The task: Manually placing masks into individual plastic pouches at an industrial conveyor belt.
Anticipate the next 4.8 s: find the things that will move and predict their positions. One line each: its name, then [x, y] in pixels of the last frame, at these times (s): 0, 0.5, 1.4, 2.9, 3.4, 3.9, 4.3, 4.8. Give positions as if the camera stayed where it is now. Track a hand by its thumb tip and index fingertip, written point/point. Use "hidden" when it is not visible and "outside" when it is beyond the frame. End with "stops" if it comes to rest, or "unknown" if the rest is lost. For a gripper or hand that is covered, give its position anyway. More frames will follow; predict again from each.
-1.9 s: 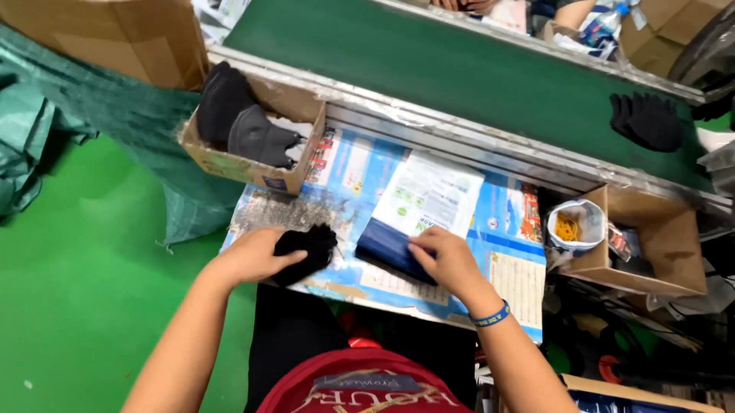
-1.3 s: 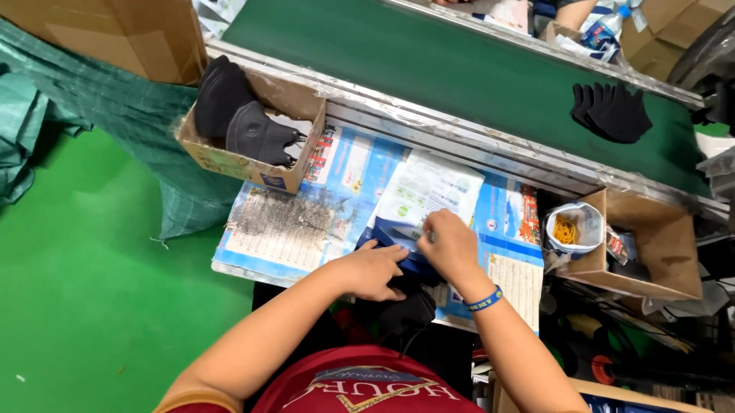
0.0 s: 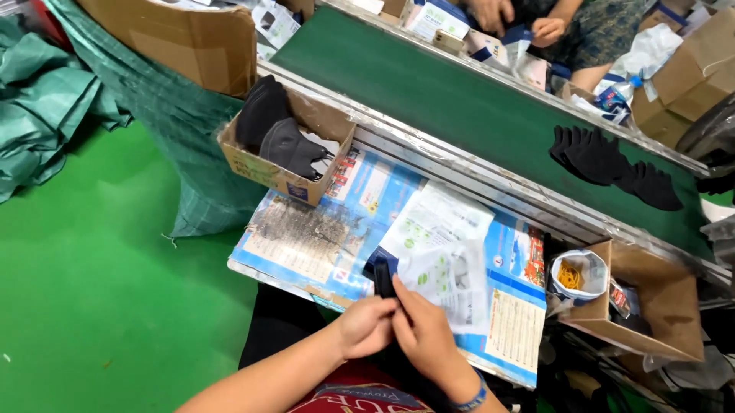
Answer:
stack of black masks: [384, 281] [432, 367] hidden hidden hidden hidden hidden hidden
white and blue plastic pouch: [436, 283] [419, 380] [454, 348] outside stops
stack of black masks: [589, 156] [589, 156] [589, 156] [589, 156] [589, 156] [589, 156] [589, 156] [487, 121]
left hand: [393, 298]/[413, 297] [425, 393]/[424, 382] [438, 332]/[417, 328] [416, 266]/[406, 234] [414, 270]/[407, 243] [412, 271]/[405, 246] [401, 278]/[400, 256] [402, 272]/[400, 249]
right hand: [399, 309]/[398, 276] [428, 385]/[427, 333] [480, 338]/[475, 331] [484, 293]/[486, 276] unknown

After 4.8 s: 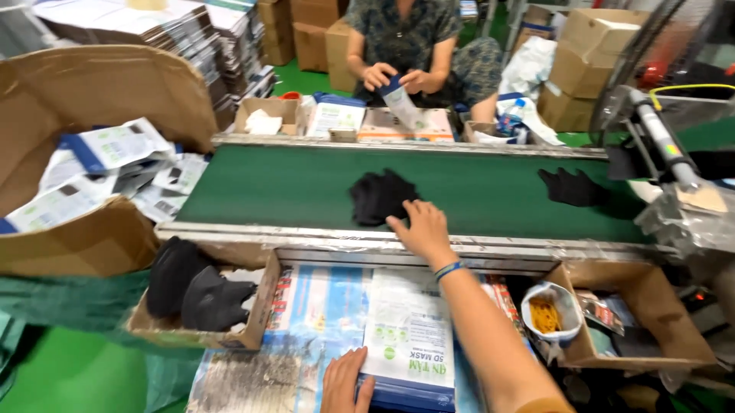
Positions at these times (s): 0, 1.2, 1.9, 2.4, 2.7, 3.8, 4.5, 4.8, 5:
stack of black masks: [382, 197] outside outside outside outside outside outside outside hidden
white and blue plastic pouch: [409, 338] [409, 338] [409, 338] [409, 338] [398, 351] [374, 398] outside outside outside
left hand: [365, 376]/[356, 350] [301, 389]/[272, 312] outside/[252, 379] outside outside outside/[360, 392] [343, 409]/[343, 398] outside/[375, 402] outside
right hand: [400, 216]/[414, 201] [333, 395]/[324, 354] outside outside/[413, 404] [410, 406]/[416, 401] outside/[363, 393] outside/[345, 407] outside outside

